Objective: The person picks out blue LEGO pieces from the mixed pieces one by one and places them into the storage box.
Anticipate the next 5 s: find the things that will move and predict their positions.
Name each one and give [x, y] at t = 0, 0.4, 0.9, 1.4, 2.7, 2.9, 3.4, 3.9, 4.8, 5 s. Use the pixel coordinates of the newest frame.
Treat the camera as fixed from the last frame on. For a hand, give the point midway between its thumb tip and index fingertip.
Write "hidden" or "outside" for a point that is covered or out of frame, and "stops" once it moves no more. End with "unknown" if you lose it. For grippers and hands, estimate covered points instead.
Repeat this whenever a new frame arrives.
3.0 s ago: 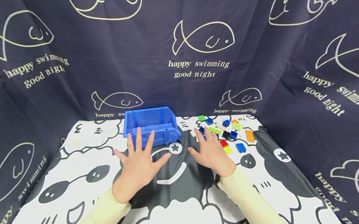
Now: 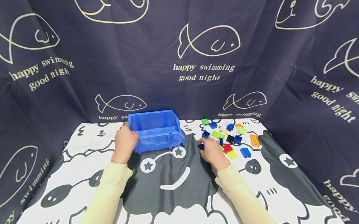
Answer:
small dark blue LEGO brick: [201, 147] [201, 144] [193, 131] [179, 122] [150, 127] [150, 127] [151, 130] [152, 133] stops
right hand: [203, 147] [202, 145] [192, 132] [179, 122] [152, 127] [152, 128] [151, 125] [158, 119] [192, 115] [200, 116]

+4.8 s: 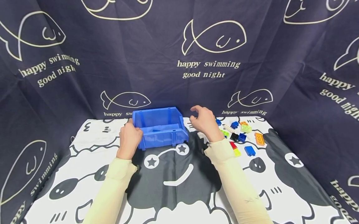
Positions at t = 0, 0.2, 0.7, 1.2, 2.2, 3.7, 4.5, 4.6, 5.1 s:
small dark blue LEGO brick: [209, 133] [209, 133] [209, 133] hidden hidden [201, 119] [185, 121] [182, 120] [165, 117]
right hand: [195, 113] [204, 113] [209, 119] [210, 126] [210, 132] [204, 119] [186, 120] [184, 120] [164, 117]

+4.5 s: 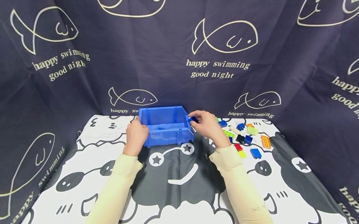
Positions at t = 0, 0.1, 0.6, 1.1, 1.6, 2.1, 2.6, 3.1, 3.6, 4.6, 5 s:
small dark blue LEGO brick: [193, 120] [190, 119] [173, 116] [164, 116] [160, 119] [158, 122] hidden hidden hidden hidden hidden
right hand: [193, 120] [191, 119] [172, 116] [162, 116] [159, 120] [159, 121] [160, 122] [168, 117] [191, 119] [229, 124] [231, 128]

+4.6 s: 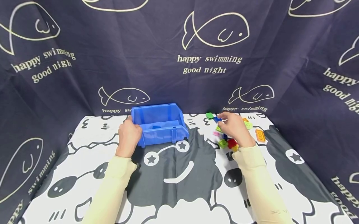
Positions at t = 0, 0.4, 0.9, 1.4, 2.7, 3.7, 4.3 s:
narrow dark blue LEGO brick: [225, 137] [225, 137] [225, 137] hidden hidden [221, 125] [217, 123]
right hand: [223, 120] [225, 124] [228, 130] [227, 133] [223, 136] [223, 128] [220, 123]

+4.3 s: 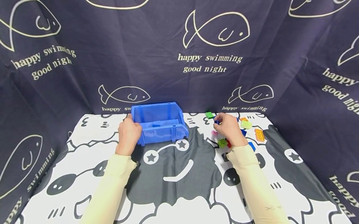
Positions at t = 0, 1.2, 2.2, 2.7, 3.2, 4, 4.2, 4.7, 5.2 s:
narrow dark blue LEGO brick: [217, 122] [189, 116] [164, 111] [156, 114] hidden hidden hidden hidden hidden
right hand: [219, 122] [191, 116] [165, 111] [157, 115] [156, 116] [167, 108] [177, 104] [205, 101] [216, 111]

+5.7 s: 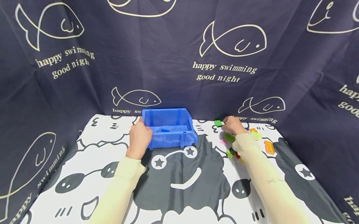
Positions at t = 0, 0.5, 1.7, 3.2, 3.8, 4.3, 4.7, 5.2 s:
square blue LEGO brick: hidden hidden [221, 117] [184, 110] [175, 113] [173, 116] [172, 119] [171, 120]
right hand: [228, 125] [228, 131] [224, 119] [185, 111] [176, 114] [174, 118] [174, 120] [173, 121]

